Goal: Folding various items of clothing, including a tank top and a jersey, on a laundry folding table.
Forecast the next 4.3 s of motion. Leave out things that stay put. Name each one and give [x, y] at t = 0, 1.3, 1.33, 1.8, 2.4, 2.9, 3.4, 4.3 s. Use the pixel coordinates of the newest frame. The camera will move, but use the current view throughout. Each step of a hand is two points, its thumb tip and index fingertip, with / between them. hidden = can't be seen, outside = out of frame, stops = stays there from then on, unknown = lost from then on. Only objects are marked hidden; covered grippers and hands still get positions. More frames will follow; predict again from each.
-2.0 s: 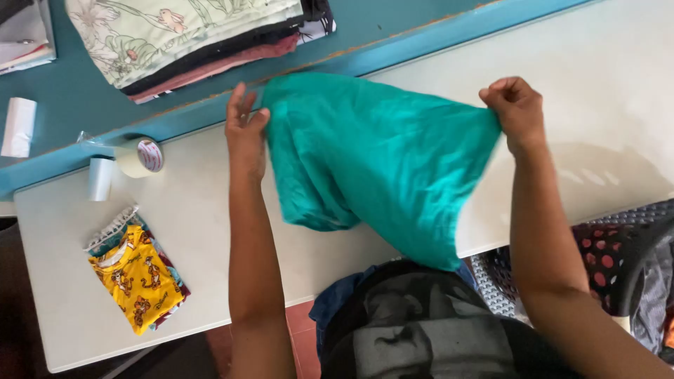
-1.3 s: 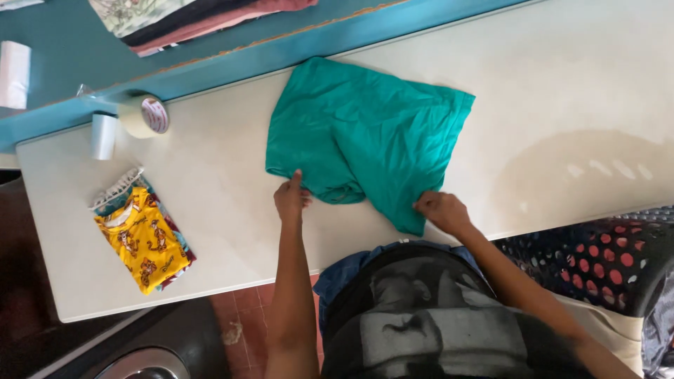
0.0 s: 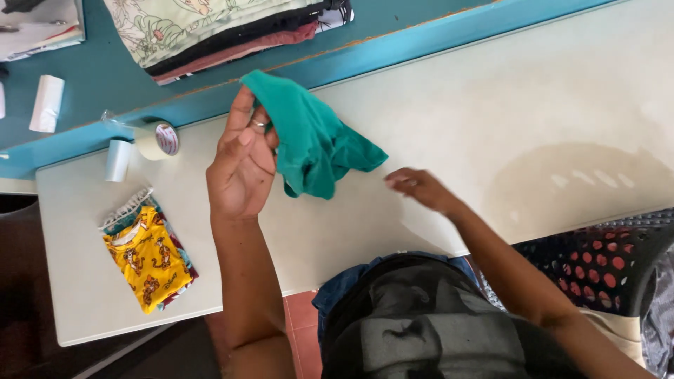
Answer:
teal green tank top: [314, 139] [408, 114] [404, 119] [450, 84] [413, 127] [416, 137] [411, 156] [410, 177]
left hand: [247, 131]/[255, 82] [278, 117]/[259, 61] [277, 118]/[257, 60] [294, 95]/[289, 84] [343, 216]/[344, 206] [301, 199]/[296, 191] [277, 221]/[270, 215] [223, 163]/[223, 159]
right hand: [393, 184]/[386, 181] [521, 84]/outside [531, 81]/[580, 4] outside [579, 161]/[580, 153] [476, 176]/[483, 158] [505, 207]/[515, 191] [560, 76]/[566, 72]

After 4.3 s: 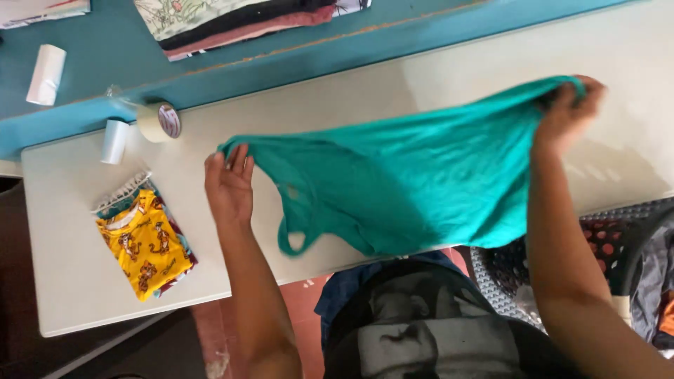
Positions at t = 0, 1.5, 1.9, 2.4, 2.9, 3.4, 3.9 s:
teal green tank top: [411, 179] [379, 128] [379, 131] [383, 127] [392, 175] [392, 165] [387, 164]
left hand: [218, 156]/[218, 152] [353, 197]/[346, 196] [341, 195]/[334, 189] [333, 193]/[335, 190] [343, 234]/[342, 230] [314, 110]/[308, 114] [370, 142]/[367, 140]
right hand: [565, 85]/[572, 82] [481, 188]/[494, 189] [473, 194]/[488, 195] [502, 175]/[508, 176] [474, 205]/[476, 194] [409, 211]/[419, 181] [442, 113]/[443, 103]

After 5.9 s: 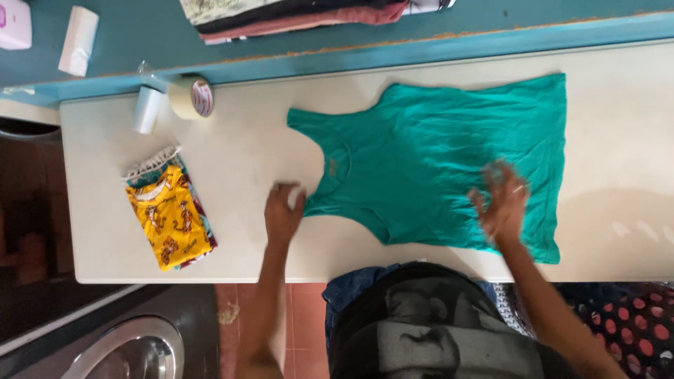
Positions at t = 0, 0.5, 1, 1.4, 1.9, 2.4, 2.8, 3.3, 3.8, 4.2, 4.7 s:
teal green tank top: [448, 168] [441, 166] [439, 167] [432, 175] [420, 183] [427, 192] [436, 185] [444, 155] [440, 159] [443, 165] [456, 156]
left hand: [302, 193]/[297, 186] [280, 211]/[279, 212] [295, 217]/[266, 201] [402, 246]/[384, 250] [377, 239]/[372, 238] [406, 210]/[394, 186] [430, 143]/[416, 109] [361, 119]/[352, 95] [318, 205]/[314, 208] [281, 142]/[259, 144] [356, 87]/[348, 86]
right hand: [471, 193]/[485, 169] [414, 234]/[416, 207] [432, 239]/[439, 212] [518, 265]/[523, 250] [518, 232]/[513, 221] [506, 189]/[520, 174] [509, 115]/[532, 94] [468, 126]/[487, 99] [351, 227]/[341, 195] [329, 209]/[324, 196] [395, 218]/[399, 202]

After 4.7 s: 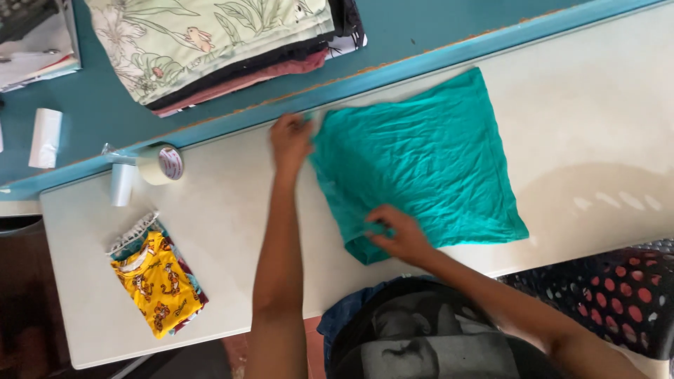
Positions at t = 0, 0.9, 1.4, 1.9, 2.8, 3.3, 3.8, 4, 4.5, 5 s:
teal green tank top: [416, 168] [437, 165] [437, 177] [434, 181] [441, 168] [436, 169] [430, 176] [411, 178] [400, 178] [403, 188]
left hand: [312, 123]/[305, 124] [376, 190]/[362, 167] [361, 242]/[347, 220] [388, 160]/[379, 140] [356, 187]/[349, 190] [349, 204]/[349, 202] [349, 200]/[338, 202] [315, 177]/[311, 174] [392, 278]/[396, 259] [382, 280]/[383, 274]
right hand: [370, 237]/[370, 221] [490, 176]/[502, 149] [501, 205]/[500, 203] [480, 167]/[495, 154] [512, 210]/[515, 210] [486, 241]/[501, 233] [456, 257]/[465, 254] [424, 266]/[441, 266] [509, 219]/[506, 208] [507, 232]/[507, 228]

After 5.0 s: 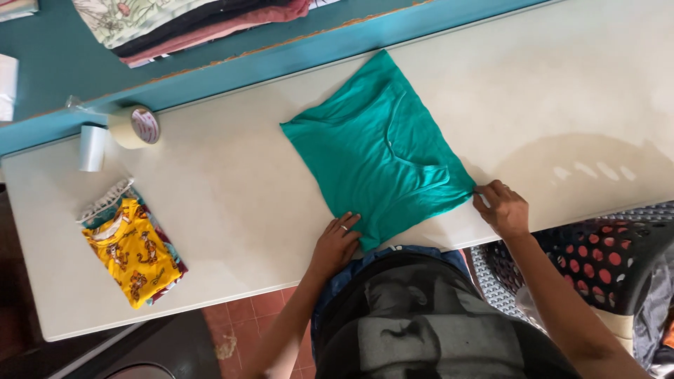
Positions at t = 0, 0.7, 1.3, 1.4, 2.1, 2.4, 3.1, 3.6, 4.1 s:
teal green tank top: [379, 153] [380, 169] [375, 159] stops
left hand: [357, 243]/[358, 237] [344, 255]/[344, 246] [334, 213]/[333, 217] [329, 213]/[331, 218] [322, 211]/[325, 222] [323, 209]/[327, 221] [346, 209]/[349, 200] [382, 214]/[374, 183] [386, 217]/[374, 182]
right hand: [479, 193]/[479, 189] [473, 214]/[474, 207] [453, 179]/[461, 155] [448, 176]/[461, 150] [458, 176]/[458, 171] [442, 181]/[449, 174] [445, 157]/[449, 155] [453, 141]/[452, 145] [459, 139]/[463, 142]

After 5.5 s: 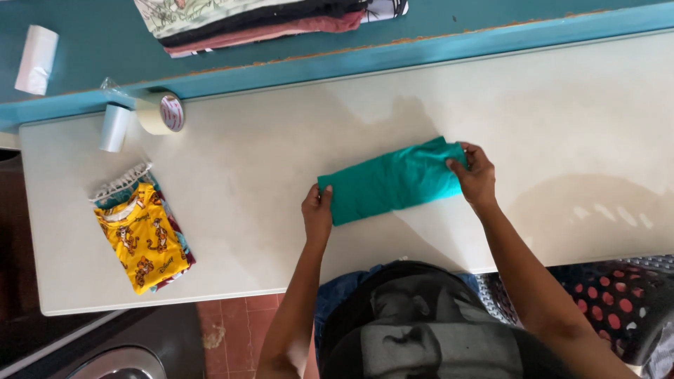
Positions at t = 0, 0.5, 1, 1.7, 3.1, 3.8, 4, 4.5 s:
teal green tank top: [393, 181] [397, 167] [400, 194] [392, 189] [395, 182] [396, 180] [398, 182] [400, 188]
left hand: [330, 186]/[334, 187] [332, 181]/[334, 176] [336, 224]/[331, 212] [347, 255]/[345, 248] [328, 172]/[322, 162] [370, 199]/[365, 186] [372, 210]/[355, 185] [392, 233]/[398, 209]
right hand: [448, 162]/[455, 146] [456, 157]/[469, 131] [477, 220]/[469, 202] [456, 219]/[454, 207] [431, 156]/[434, 146] [452, 167]/[467, 164] [459, 166]/[469, 167] [371, 166]/[373, 163]

